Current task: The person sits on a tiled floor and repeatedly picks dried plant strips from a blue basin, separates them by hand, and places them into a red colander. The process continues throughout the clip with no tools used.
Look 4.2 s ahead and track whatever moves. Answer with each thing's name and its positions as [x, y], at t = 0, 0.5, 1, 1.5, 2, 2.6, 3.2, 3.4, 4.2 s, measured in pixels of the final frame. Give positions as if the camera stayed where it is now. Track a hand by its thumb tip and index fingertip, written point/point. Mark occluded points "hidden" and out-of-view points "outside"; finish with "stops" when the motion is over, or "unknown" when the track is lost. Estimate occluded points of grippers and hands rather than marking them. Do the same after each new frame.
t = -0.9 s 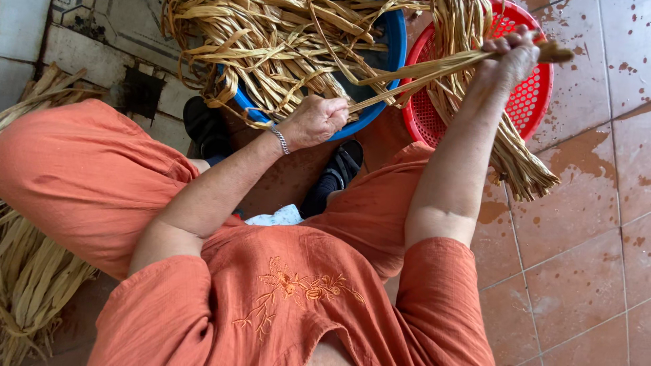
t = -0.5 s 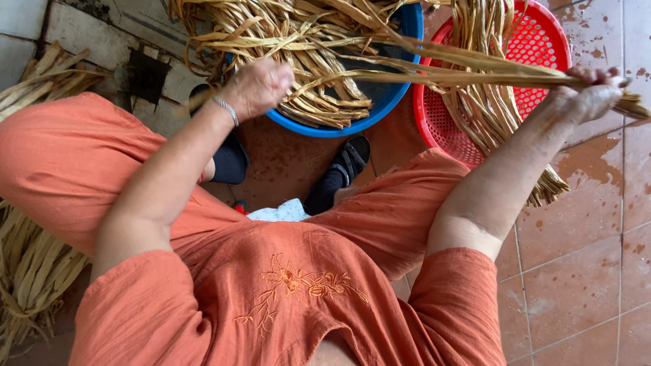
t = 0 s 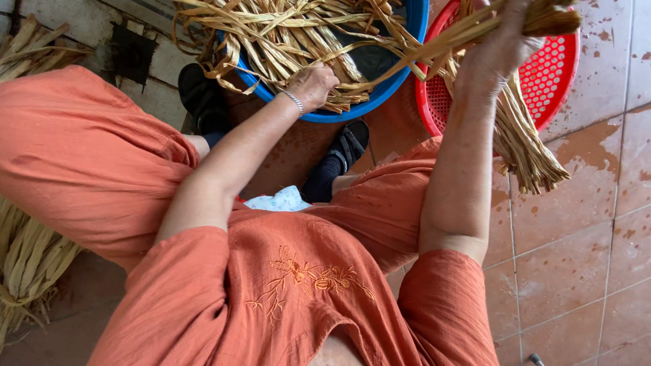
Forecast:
bunch of dried plant strips: [478, 28] [521, 29] [543, 6] outside outside outside [500, 34] [507, 46] [403, 23]
left hand: [335, 78]/[338, 86] [340, 82]/[349, 80] [323, 38]/[324, 11] outside outside [390, 32]/[383, 51] [343, 64]/[337, 67] [315, 62]/[305, 71] [310, 82]/[312, 83]
right hand: [528, 5]/outside [621, 12]/outside outside outside outside outside [595, 6]/[591, 2] [616, 30]/[607, 23] outside

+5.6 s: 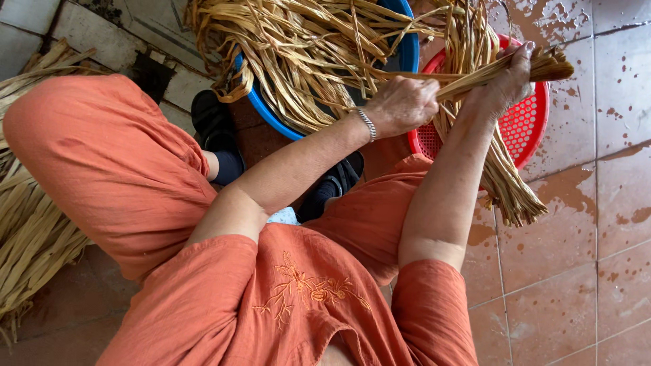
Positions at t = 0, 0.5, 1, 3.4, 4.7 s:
bunch of dried plant strips: [483, 76] [492, 100] [520, 89] [393, 74] [420, 48]
left hand: [432, 93]/[422, 102] [362, 108]/[351, 120] [291, 98]/[302, 70] unknown
right hand: [535, 43]/[526, 40] [571, 73]/[572, 72] [614, 72]/[598, 63] [423, 44]/[415, 53] [418, 36]/[415, 24]

